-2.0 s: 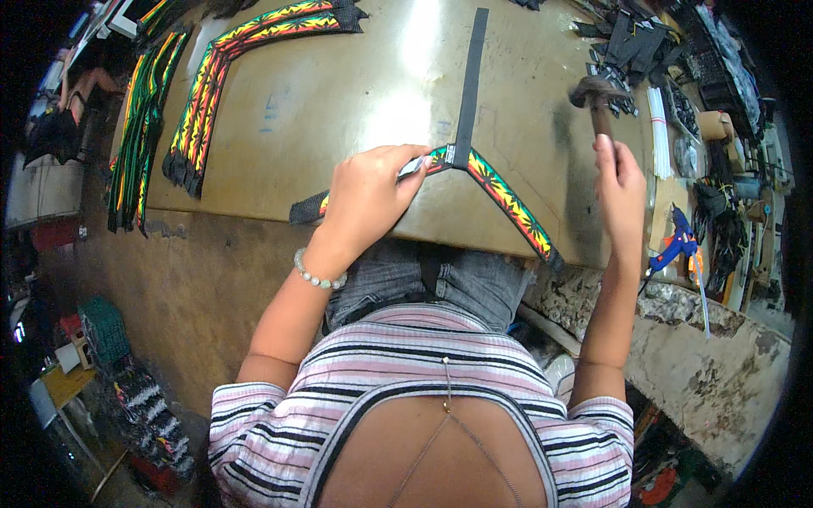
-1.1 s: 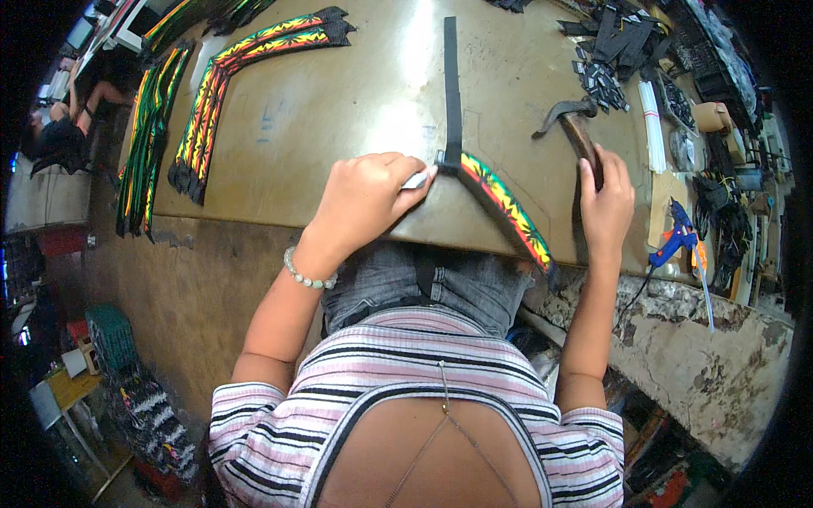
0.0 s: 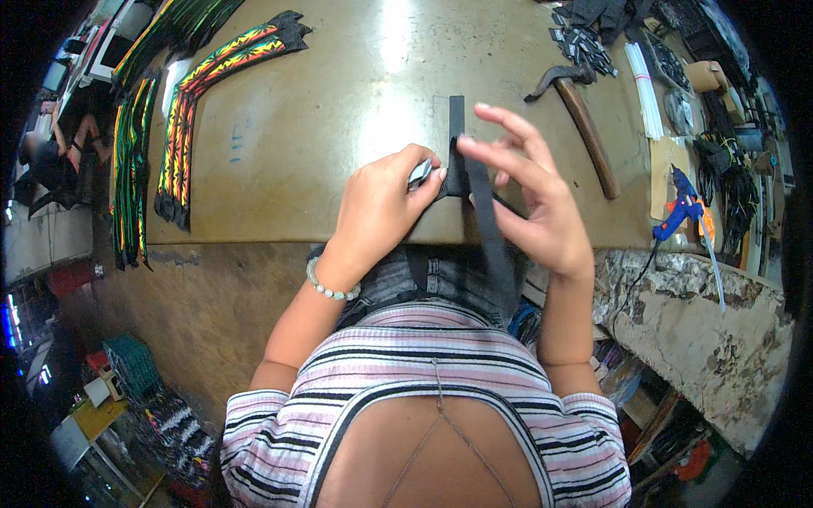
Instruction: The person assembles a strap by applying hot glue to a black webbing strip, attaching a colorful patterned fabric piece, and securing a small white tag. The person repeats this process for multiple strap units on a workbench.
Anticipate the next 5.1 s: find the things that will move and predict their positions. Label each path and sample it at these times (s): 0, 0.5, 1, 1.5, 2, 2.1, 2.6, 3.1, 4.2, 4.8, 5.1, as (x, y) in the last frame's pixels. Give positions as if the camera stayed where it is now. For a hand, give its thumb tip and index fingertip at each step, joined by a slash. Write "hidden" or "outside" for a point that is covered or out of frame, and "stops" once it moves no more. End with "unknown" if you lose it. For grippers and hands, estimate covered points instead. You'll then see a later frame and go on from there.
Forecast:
blue hot glue gun: (685, 203) (685, 203) (685, 203) (685, 203) (685, 203) (688, 205) (545, 136) (532, 137) (686, 197) stops
colorful patterned strap with black webbing attached: (455, 182) (458, 154) (460, 154) (463, 162) (461, 168) (460, 168) (462, 144) (462, 143) (470, 146) stops
bundle of white tags: (419, 173) (438, 155) (442, 157) (444, 164) (441, 175) (430, 189) (423, 171) (419, 167) (415, 171) (403, 175) (417, 179)
small white printed tag: hidden hidden hidden hidden hidden hidden hidden hidden (453, 185) (468, 194) (474, 201)
left hand: (439, 176)/(429, 163) (446, 158)/(442, 145) (445, 164)/(458, 132) (441, 168)/(458, 147) (446, 174)/(458, 155) (442, 185)/(443, 167) (438, 165)/(436, 152) (435, 161)/(433, 153) (440, 151)/(470, 138) (451, 186)/(451, 174) (465, 195)/(468, 183)
right hand: (482, 184)/(461, 137) (474, 193)/(462, 171) (475, 187)/(465, 169) (481, 201)/(472, 188) (665, 209)/(665, 233) (679, 203)/(681, 218) (542, 150)/(553, 132) (529, 152)/(544, 130) (445, 198)/(445, 188) (489, 187)/(468, 189) (480, 191)/(467, 196)

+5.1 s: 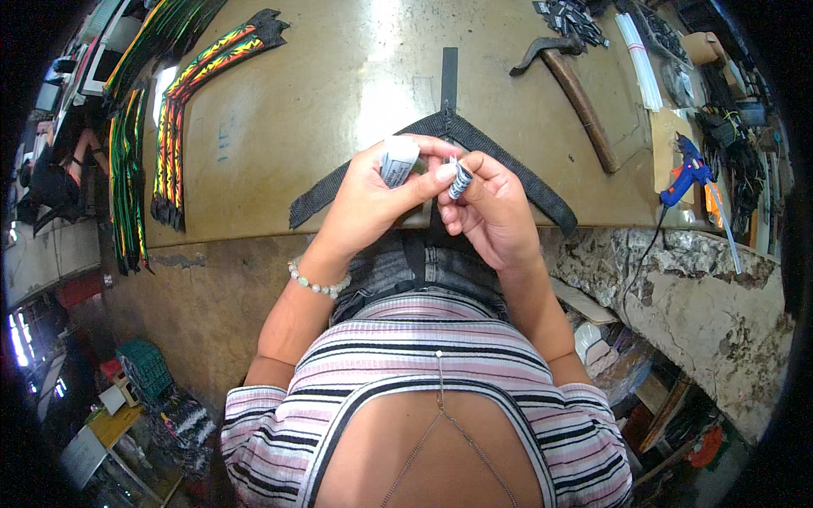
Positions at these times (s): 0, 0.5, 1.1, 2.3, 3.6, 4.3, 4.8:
colorful patterned strap with black webbing attached: (448, 122) (448, 122) (448, 122) (446, 122) (449, 123) (456, 128) (427, 138)
bundle of white tags: (398, 161) (393, 170) (387, 171) (413, 113) (411, 114) (435, 132) (415, 153)
small white printed tag: (460, 180) (460, 172) (451, 163) (454, 128) (463, 126) (469, 131) (469, 131)
left hand: (448, 174)/(453, 162) (443, 174)/(441, 168) (433, 175)/(430, 175) (440, 118)/(413, 110) (436, 129)/(421, 118) (445, 135)/(442, 113) (422, 144)/(430, 124)
right hand: (465, 170)/(452, 175) (464, 183)/(458, 158) (464, 172)/(457, 157) (454, 129)/(474, 141) (464, 136)/(486, 136) (463, 72)/(449, 70) (583, 111)/(591, 117)

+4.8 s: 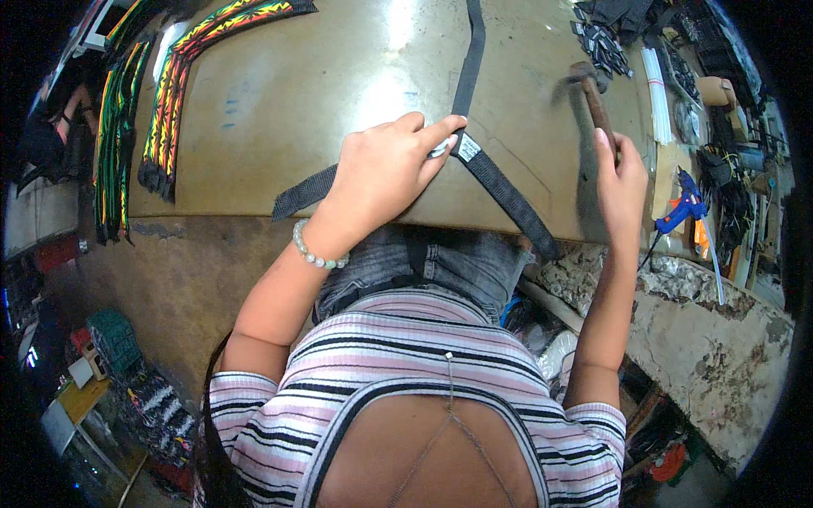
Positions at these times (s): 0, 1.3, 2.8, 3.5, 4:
claw hammer with wooden handle: (597, 109) (584, 148) stops
bundle of white tags: (440, 149) (399, 185) (390, 129) (401, 200) (388, 218)
small white printed tag: (469, 149) (460, 134) hidden hidden hidden
black webbing strip: hidden hidden (439, 40) (429, 79) (423, 99)
left hand: (448, 141)/(458, 123) (431, 165)/(432, 154) (419, 119)/(423, 132) (417, 206)/(408, 192) (411, 222)/(408, 197)
right hand: (602, 135)/(606, 141) (471, 154)/(484, 137) (442, 110)/(436, 121) outside (596, 76)/(591, 68)

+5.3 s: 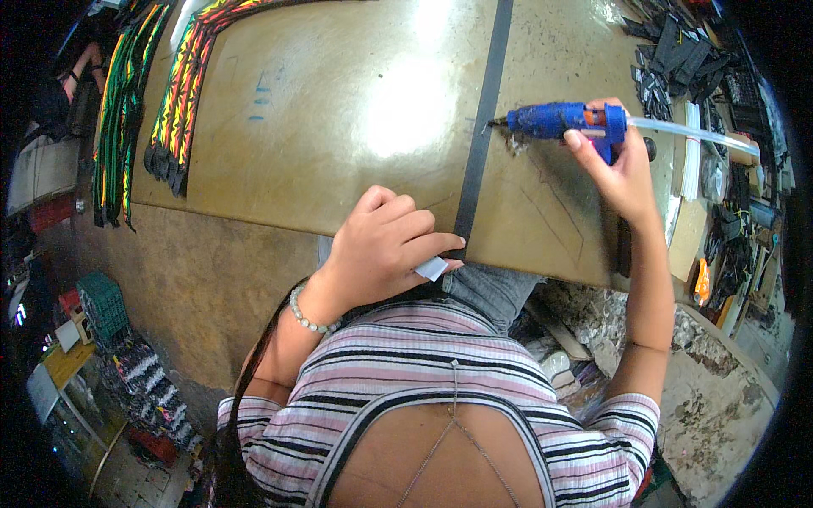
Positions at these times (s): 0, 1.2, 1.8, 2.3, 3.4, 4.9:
blue hot glue gun: (565, 123) (709, 238) (708, 255) (708, 255) (704, 245) (589, 194)
bundle of white tags: (432, 268) (160, 40) (437, 102) (435, 112) (452, 126) (448, 128)
black webbing strip: (484, 121) (495, 108) stops
colorful patterned V-shaped strap: hidden (179, 3) (497, 102) (482, 116) stops
left hand: (452, 264)/(456, 243) (183, 13)/(170, 29) (472, 112)/(443, 102) (460, 122)/(426, 114) (456, 132)/(463, 102) (459, 132)/(458, 112)
right hand: (564, 136)/(577, 109) (702, 249)/(699, 249) (513, 115)/(514, 102) (499, 133)/(502, 119) (698, 247)/(701, 255) (605, 198)/(606, 173)

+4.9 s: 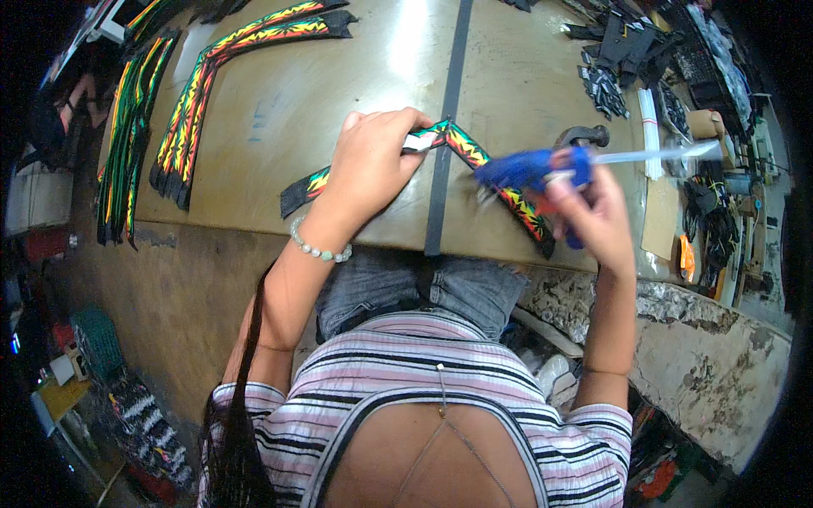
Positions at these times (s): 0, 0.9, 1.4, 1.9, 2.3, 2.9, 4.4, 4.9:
blue hot glue gun: (540, 171) (673, 231) stops
bundle of white tags: (417, 142) (416, 173) (420, 173) (424, 187) (421, 197) (427, 207) (443, 187) (439, 192)
black webbing strip: (450, 114) (450, 114) (450, 114) (450, 114) (450, 114) (461, 163) (471, 126) (474, 112)
colorful patterned V-shaped strap: (447, 131) (447, 153) (449, 156) (454, 171) (454, 174) (453, 175) (466, 184) (457, 185)
small black folded label: hidden (589, 84) (602, 92) (504, 174) (463, 181) stops
left hand: (426, 145)/(424, 127) (429, 169)/(425, 155) (432, 170)/(428, 156) (433, 185)/(433, 172) (422, 195)/(434, 177) (437, 209)/(439, 195) (454, 189)/(463, 162) (446, 196)/(459, 164)
right hand: (561, 178)/(561, 160) (581, 87)/(589, 82) (603, 92)/(600, 85) (516, 180)/(507, 165) (470, 181)/(473, 170) (466, 180)/(470, 167) (489, 183)/(484, 156) (488, 216)/(467, 188)

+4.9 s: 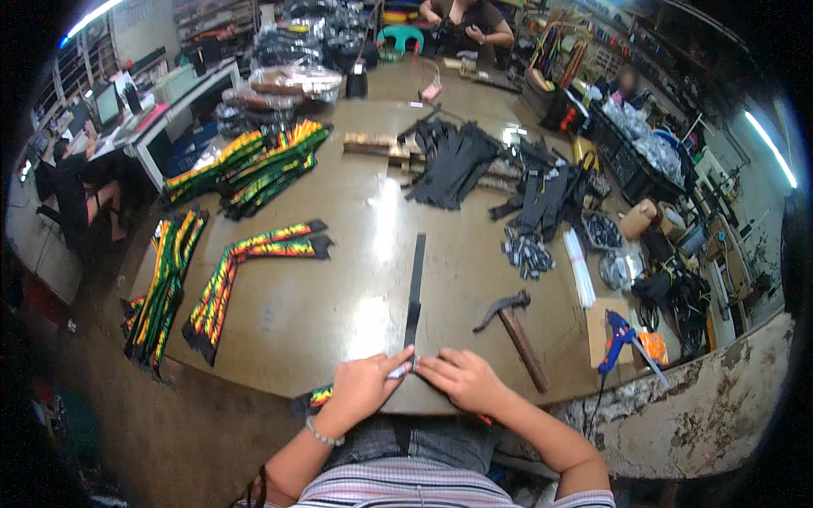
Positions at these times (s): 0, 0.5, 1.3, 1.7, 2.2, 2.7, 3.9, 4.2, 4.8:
claw hammer with wooden handle: (521, 338) (505, 317) (428, 381) (530, 326) stops
blue hot glue gun: (617, 337) (617, 337) (617, 337) (617, 337) (617, 337) (617, 337) (618, 334) (576, 302) (468, 327)
bundle of white tags: (399, 371) (400, 369) (375, 383) (371, 354) (389, 351) (394, 343) (394, 350) (392, 365) (397, 363)
black webbing strip: (414, 311) (414, 309) (410, 306) (419, 282) (429, 312) (415, 363) stops
colorful patterned V-shaped strap: (412, 364) (412, 363) (401, 360) (415, 317) (411, 353) (417, 347) (417, 344) stops
left hand: (404, 373)/(412, 349) (408, 373)/(409, 354) (376, 383)/(379, 361) (386, 356)/(378, 353) (403, 354)/(393, 340) (404, 345)/(399, 333) (397, 349)/(406, 334) (395, 367)/(401, 351) (395, 369)/(405, 349)
right hand: (440, 383)/(420, 365) (494, 339)/(514, 313) (424, 393)/(443, 388) (482, 330)/(489, 313) (421, 352)/(419, 354) (425, 351)/(415, 321) (609, 336)/(621, 343) (574, 310)/(582, 302) (465, 334)/(485, 309)

